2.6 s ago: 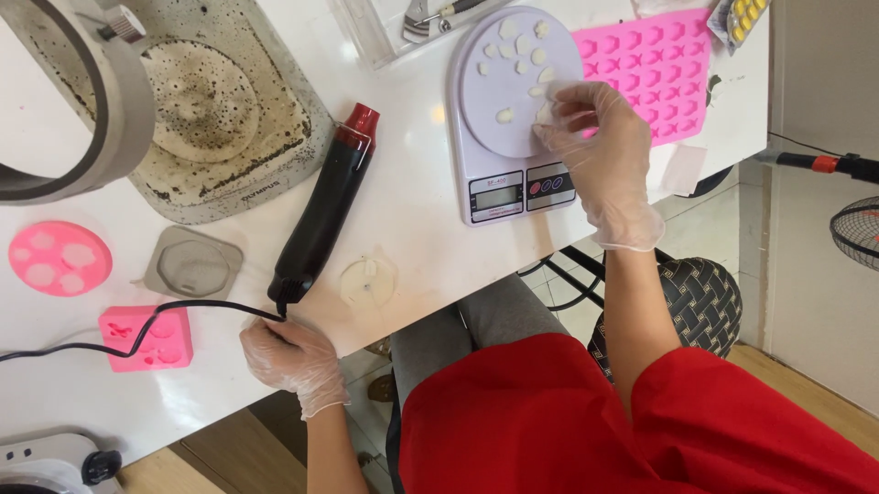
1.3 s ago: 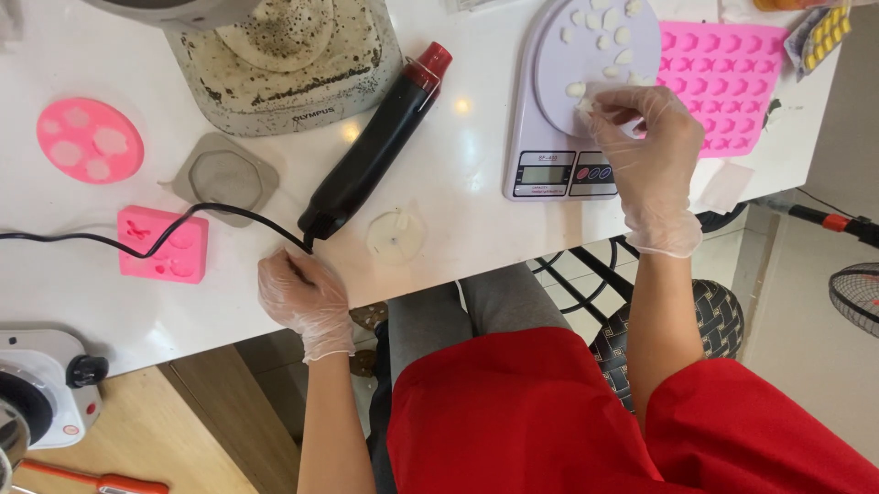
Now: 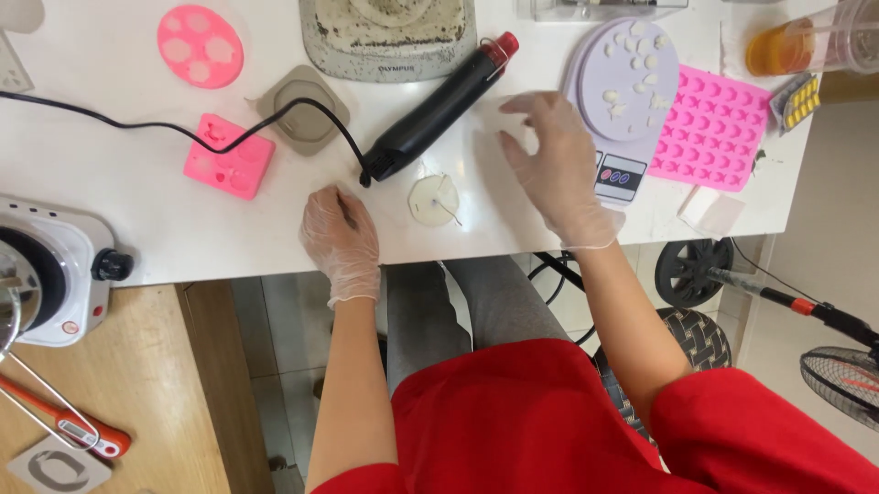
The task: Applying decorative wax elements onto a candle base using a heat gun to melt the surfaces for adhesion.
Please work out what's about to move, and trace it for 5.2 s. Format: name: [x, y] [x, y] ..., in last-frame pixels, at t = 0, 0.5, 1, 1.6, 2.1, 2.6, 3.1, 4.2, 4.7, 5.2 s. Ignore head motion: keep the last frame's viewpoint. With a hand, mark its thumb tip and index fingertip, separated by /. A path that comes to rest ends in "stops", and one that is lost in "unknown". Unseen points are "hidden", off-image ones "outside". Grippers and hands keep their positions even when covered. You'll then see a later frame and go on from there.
black heat gun with red nozzle: [439, 110] [429, 108] [433, 101] [472, 189] [478, 197] [524, 175] [496, 177] [488, 178] [490, 173] [488, 162]
left hand: [342, 192]/[344, 197] [337, 192]/[336, 193] [337, 197]/[337, 203] [392, 159]/[382, 79] [464, 166]/[416, 102] [393, 217]/[388, 152] [373, 203]/[381, 186] [373, 205]/[382, 189] [373, 206]/[383, 188] [522, 181]/[481, 117]
right hand: [502, 135]/[503, 108] [430, 101]/[406, 86] [472, 144]/[435, 118] [488, 253]/[470, 186] [490, 262]/[470, 192] [495, 231]/[495, 212] [459, 218]/[466, 211] [448, 214]/[454, 206] [451, 207]/[456, 198] [460, 207]/[472, 181]

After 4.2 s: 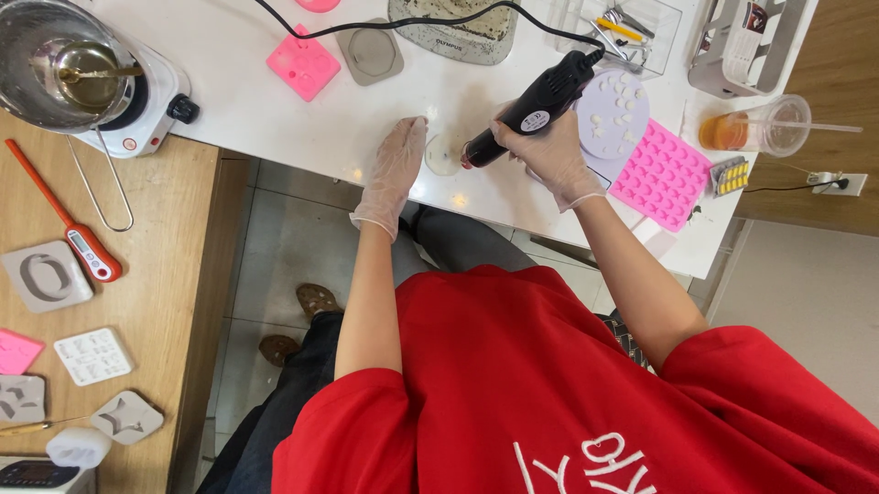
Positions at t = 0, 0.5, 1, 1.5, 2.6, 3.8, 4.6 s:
black heat gun with red nozzle: [532, 110] [533, 109] [537, 94] [530, 78] [484, 84] [494, 89] [494, 89]
left hand: [422, 122]/[426, 122] [423, 120]/[429, 119] [566, 98]/[551, 42] [581, 75]/[537, 9] [424, 120]/[418, 120] [421, 104]/[411, 113] [417, 101]/[411, 103]
right hand: [492, 128]/[499, 123] [496, 125]/[502, 119] [502, 128]/[517, 112] [503, 109]/[529, 100] [469, 108]/[473, 65] [654, 128]/[677, 107] [614, 134]/[631, 115]

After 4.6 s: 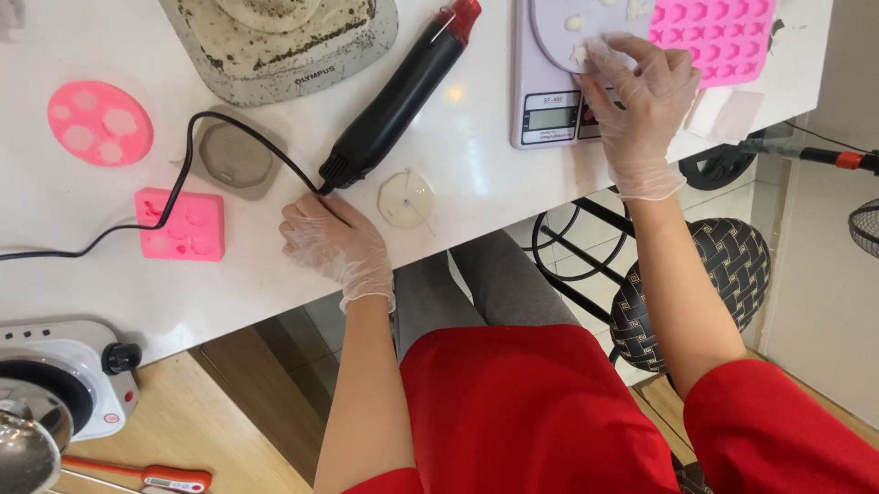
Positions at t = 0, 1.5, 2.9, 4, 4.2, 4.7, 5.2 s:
small white wax petal: [581, 55] [428, 187] [422, 188] [420, 191] [420, 194] [426, 190] [426, 190]
right hand: [577, 68]/[588, 40] [435, 200]/[428, 183] [430, 191]/[422, 181] [452, 224]/[444, 226] [450, 222]/[442, 227] [455, 224]/[445, 224] [630, 113]/[629, 85]

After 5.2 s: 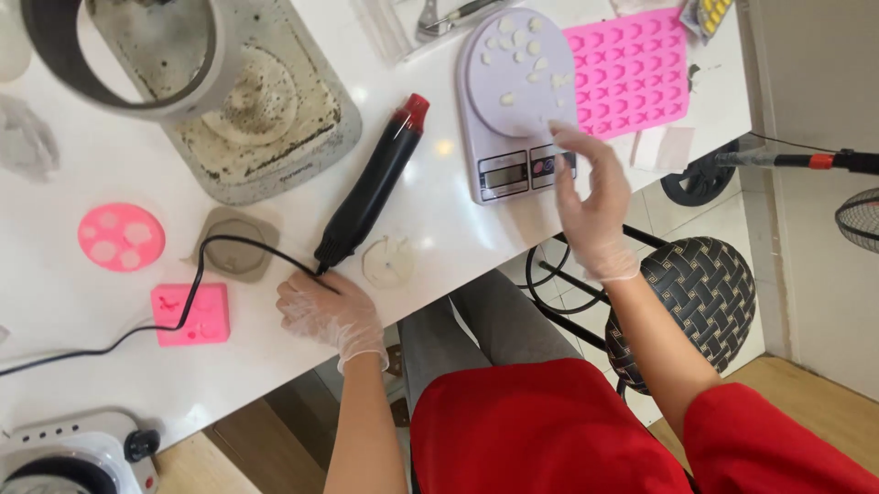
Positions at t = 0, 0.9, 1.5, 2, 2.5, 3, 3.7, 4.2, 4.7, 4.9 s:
small white wax petal: [534, 47] [529, 42] [526, 40] [529, 48] [488, 166] [414, 250] [412, 250] [412, 248] [399, 252] [400, 252]
left hand: [319, 271]/[316, 278] [320, 273]/[312, 272] [320, 274]/[312, 278] [320, 274]/[309, 277] [321, 265]/[313, 272] [322, 254]/[312, 262] stops
right hand: [561, 155]/[552, 133] [536, 33]/[538, 11] [525, 50]/[532, 21] [529, 54]/[543, 43] [487, 177]/[491, 156] [415, 255]/[420, 246] [407, 256]/[413, 243] [410, 252]/[424, 237] [416, 300]/[435, 295] [415, 297]/[435, 295]

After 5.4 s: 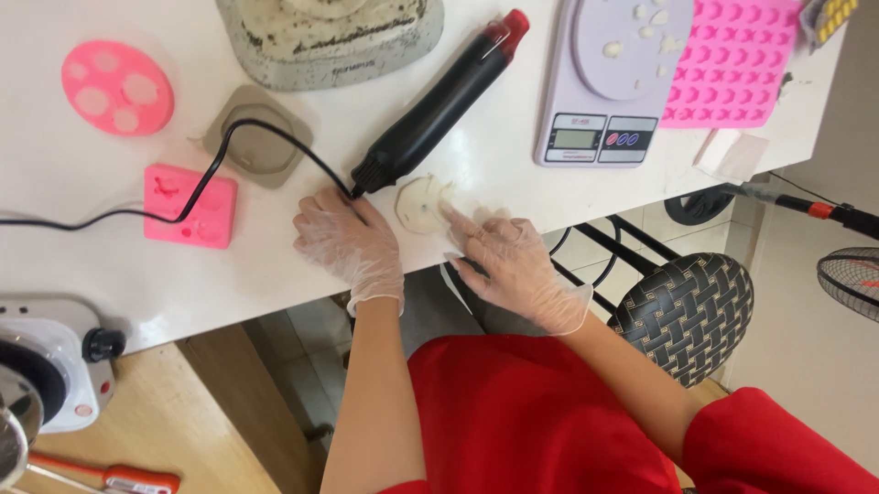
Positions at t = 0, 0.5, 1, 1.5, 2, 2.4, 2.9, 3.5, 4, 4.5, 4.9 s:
oblong white wax petal: [613, 49] [613, 49] [613, 49] [613, 49] [613, 49] [613, 49] [607, 77] [607, 83] [622, 78] [648, 55] [639, 60]
left hand: [351, 191]/[342, 202] [349, 200]/[339, 205] [346, 207]/[333, 208] [349, 213]/[342, 211] [349, 207]/[344, 211] [354, 192]/[347, 199] stops
right hand: [454, 258]/[476, 258] [494, 236]/[502, 232] [593, 149]/[599, 143] [686, 53]/[709, 22] [611, 66]/[634, 31] [603, 72]/[620, 44] [617, 75]/[620, 65] [614, 75]/[619, 74] [629, 68]/[637, 62] [656, 45]/[673, 29] [651, 51]/[660, 49]

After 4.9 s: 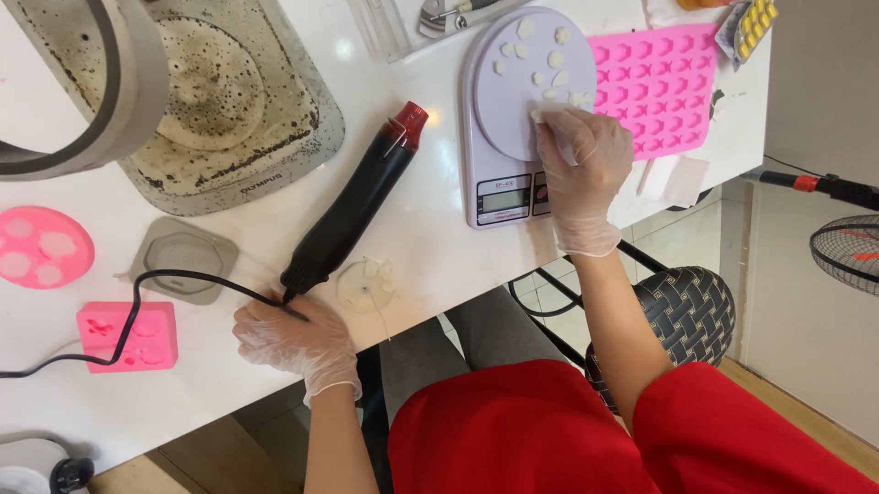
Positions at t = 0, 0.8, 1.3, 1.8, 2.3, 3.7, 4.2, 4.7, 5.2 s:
small white wax piece: hidden hidden [573, 97] [573, 97] [573, 97] [557, 115] [552, 127] stops
right hand: [540, 115]/[544, 116] [491, 74]/[509, 49] [629, 76]/[637, 53] [557, 75]/[586, 44] [581, 53]/[593, 40] [552, 127]/[561, 108] [549, 132]/[554, 118] [514, 158]/[547, 108] [570, 150]/[598, 123]

